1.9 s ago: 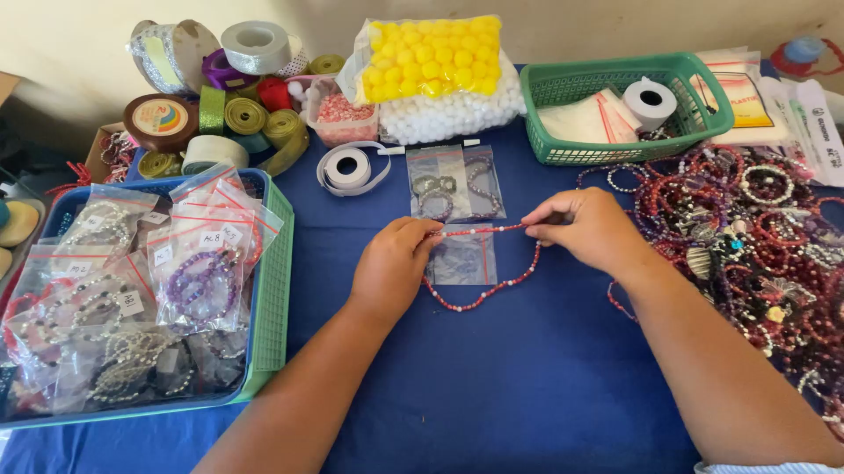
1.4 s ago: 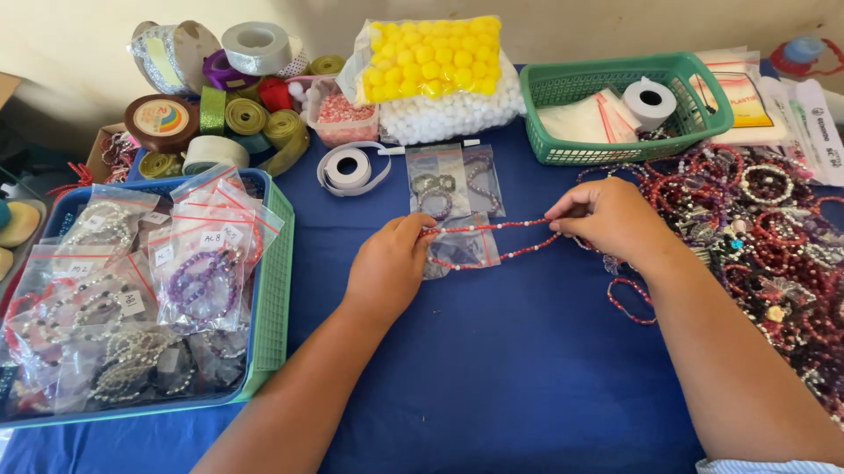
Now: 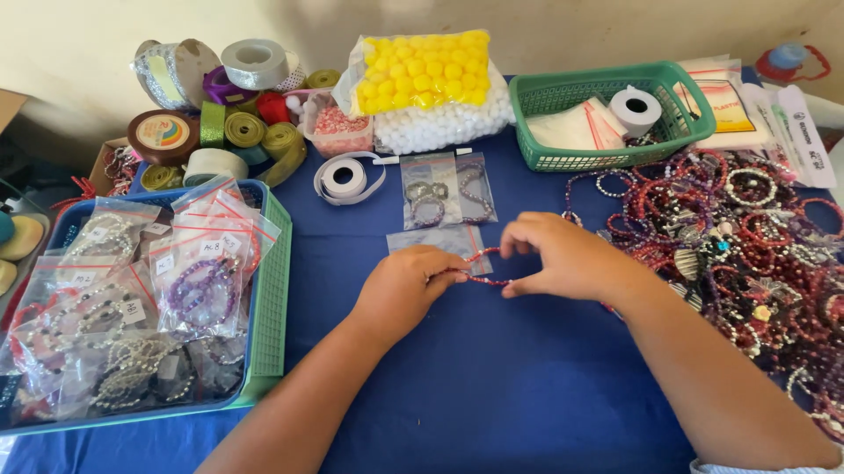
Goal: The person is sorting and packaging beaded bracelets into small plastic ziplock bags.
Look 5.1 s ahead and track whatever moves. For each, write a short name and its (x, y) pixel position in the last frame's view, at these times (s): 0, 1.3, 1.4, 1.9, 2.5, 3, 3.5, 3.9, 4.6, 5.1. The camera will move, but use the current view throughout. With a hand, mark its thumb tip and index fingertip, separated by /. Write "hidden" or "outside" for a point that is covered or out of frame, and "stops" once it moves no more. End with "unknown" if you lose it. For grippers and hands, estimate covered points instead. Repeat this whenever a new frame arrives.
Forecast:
red and white beaded strand: (491, 267) (554, 251) (552, 251) (538, 256) (544, 268) (544, 268) (533, 267) (516, 257) (539, 239) (520, 249)
small clear ziplock bag: (442, 250) (458, 272) (459, 277) (465, 280) (480, 274) (482, 268) (469, 255) (466, 254) (480, 258) (489, 261)
left hand: (462, 280)/(464, 270) (493, 305)/(468, 240) (494, 313)/(467, 239) (489, 290)/(481, 254) (493, 267)/(493, 252) (510, 300)/(490, 238) (490, 271)/(475, 228) (489, 274)/(476, 218) (505, 282)/(488, 223) (514, 295)/(500, 223)
right hand: (508, 296)/(509, 260) (550, 234)/(545, 230) (549, 236)/(544, 232) (543, 256)/(545, 252) (500, 250)/(501, 245) (495, 247)/(502, 240) (513, 249)/(518, 241) (524, 272)/(528, 264) (547, 234)/(540, 225) (524, 249)/(527, 238)

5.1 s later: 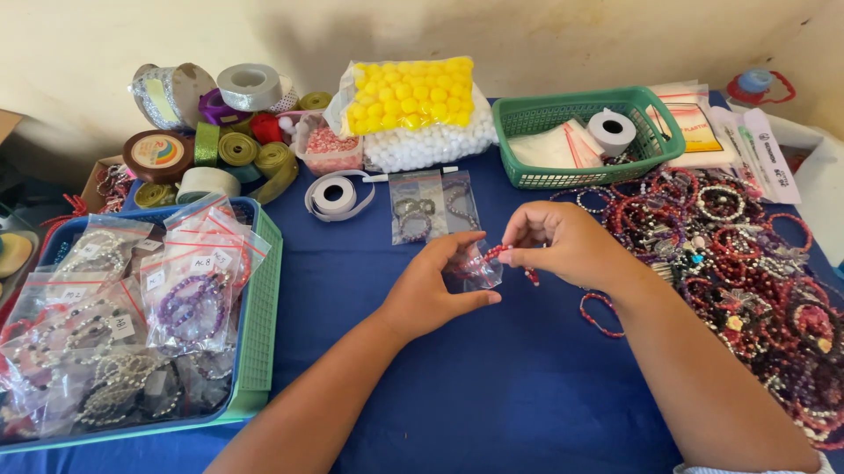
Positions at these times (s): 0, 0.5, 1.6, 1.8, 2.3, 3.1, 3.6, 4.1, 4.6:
red and white beaded strand: (498, 258) (494, 262) (481, 257) (482, 254) (479, 285) (477, 300) stops
small clear ziplock bag: (471, 270) (478, 299) (466, 296) (469, 297) (479, 301) (487, 307) (485, 308) (486, 301) (482, 297)
left hand: (496, 304)/(483, 236) (488, 278)/(485, 237) (469, 265)/(468, 242) (469, 264)/(470, 241) (479, 269)/(479, 252) (489, 280)/(490, 252) (487, 276)/(492, 254) (481, 268)/(484, 248) (475, 262)/(477, 245)
right hand: (506, 260)/(509, 250) (507, 259)/(495, 253) (511, 271)/(509, 257) (522, 236)/(522, 225) (519, 237)/(509, 231) (509, 263)/(504, 256) (504, 266)/(495, 256) (503, 247)/(499, 232) (498, 253)/(482, 248)

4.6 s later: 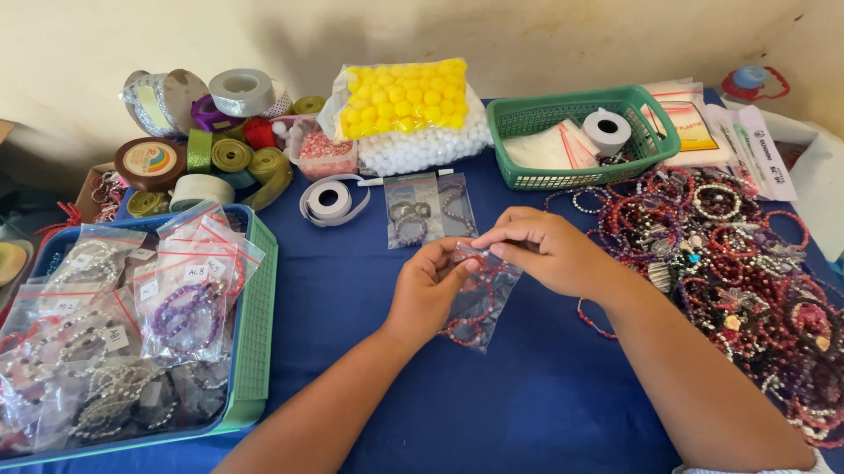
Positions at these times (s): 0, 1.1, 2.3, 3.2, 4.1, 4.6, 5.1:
small clear ziplock bag: (479, 298) (468, 285) (461, 292) (471, 283) (480, 291) (473, 286) (467, 290)
left hand: (472, 263)/(474, 245) (464, 257)/(463, 230) (462, 253)/(468, 250) (452, 245)/(457, 244) (463, 252)/(464, 250) (457, 255)/(456, 250) (464, 254)/(464, 252)
right hand: (494, 254)/(479, 249) (486, 268)/(471, 259) (486, 245)/(491, 221) (496, 240)/(515, 213) (481, 251)/(501, 216) (482, 250)/(504, 208) (481, 251)/(498, 217)

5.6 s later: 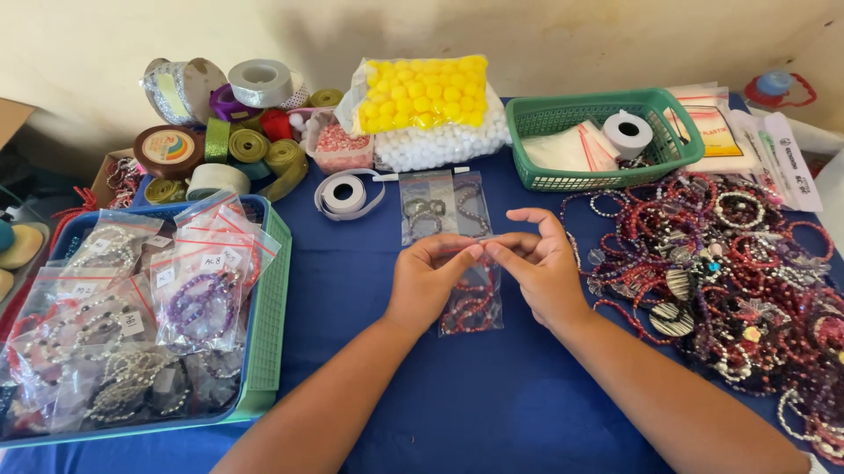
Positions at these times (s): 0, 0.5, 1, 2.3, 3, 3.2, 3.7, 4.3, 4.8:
red and white beaded strand: (471, 295) (473, 287) (479, 284) (475, 278) (466, 235) (464, 209) (458, 222) (455, 217) (453, 211)
small clear ziplock bag: (471, 288) (474, 280) (478, 277) (474, 270) (461, 227) (464, 206) (457, 217) (454, 218) (454, 203)
left hand: (476, 249)/(478, 246) (461, 241)/(461, 241) (452, 237)/(466, 239) (450, 235)/(467, 229) (467, 246)/(462, 219) (449, 232)/(427, 186) (433, 246)/(439, 221) (468, 275)/(473, 254) (540, 182)/(546, 170)
right hand: (496, 246)/(510, 216) (503, 238)/(515, 212) (495, 240)/(513, 201) (506, 228)/(514, 204) (484, 253)/(489, 241) (480, 233)/(481, 220) (473, 228)/(477, 212) (486, 240)/(489, 227) (583, 160)/(588, 154)

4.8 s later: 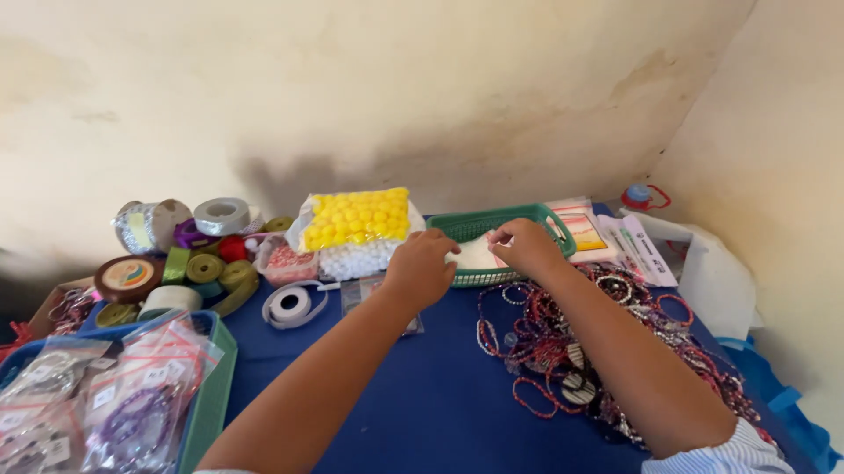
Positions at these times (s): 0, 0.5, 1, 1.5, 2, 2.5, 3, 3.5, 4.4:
small clear ziplock bag: hidden hidden hidden (483, 248) (472, 252) (414, 321) (398, 370) stops
left hand: (451, 267)/(455, 257) (460, 240)/(460, 236) (471, 265)/(463, 244) (469, 246)/(464, 242) (448, 246)/(452, 236) (385, 305)/(393, 308) (381, 357)/(374, 345) (405, 372)/(393, 357) (398, 363)/(392, 359)
right hand: (489, 247)/(494, 242) (490, 236)/(488, 232) (493, 250)/(494, 238) (487, 237)/(490, 230) (483, 237)/(487, 235) (440, 301)/(434, 290) (424, 344)/(419, 326) (414, 353)/(417, 333) (410, 357)/(411, 331)

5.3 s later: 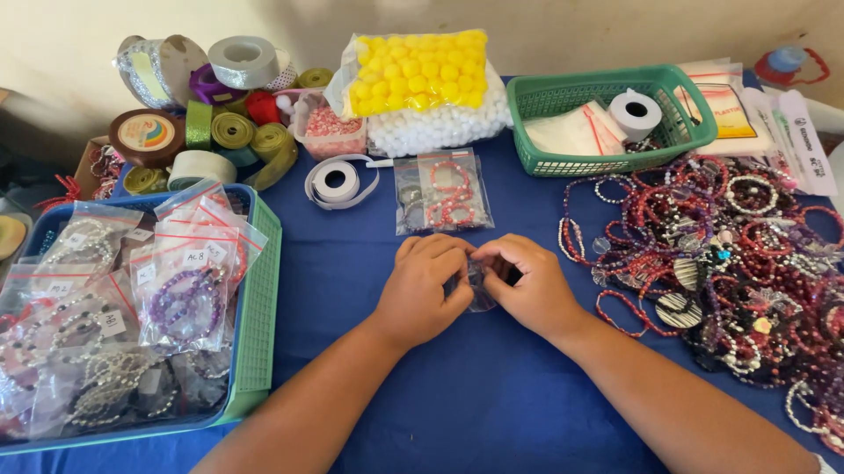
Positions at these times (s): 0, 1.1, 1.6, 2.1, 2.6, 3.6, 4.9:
small clear ziplock bag: (475, 283) (458, 282) (448, 272) (452, 278) (449, 278) (473, 277) (454, 265)
left hand: (465, 283)/(460, 277) (459, 254)/(459, 250) (447, 240)/(445, 243) (453, 243)/(451, 244) (453, 244)/(451, 246) (483, 275)/(478, 262) (728, 271)/(720, 242)
right hand: (481, 272)/(477, 256) (472, 278)/(472, 264) (468, 290)/(474, 282) (478, 275)/(484, 271) (472, 280)/(476, 272) (485, 270)/(499, 254) (742, 269)/(714, 247)

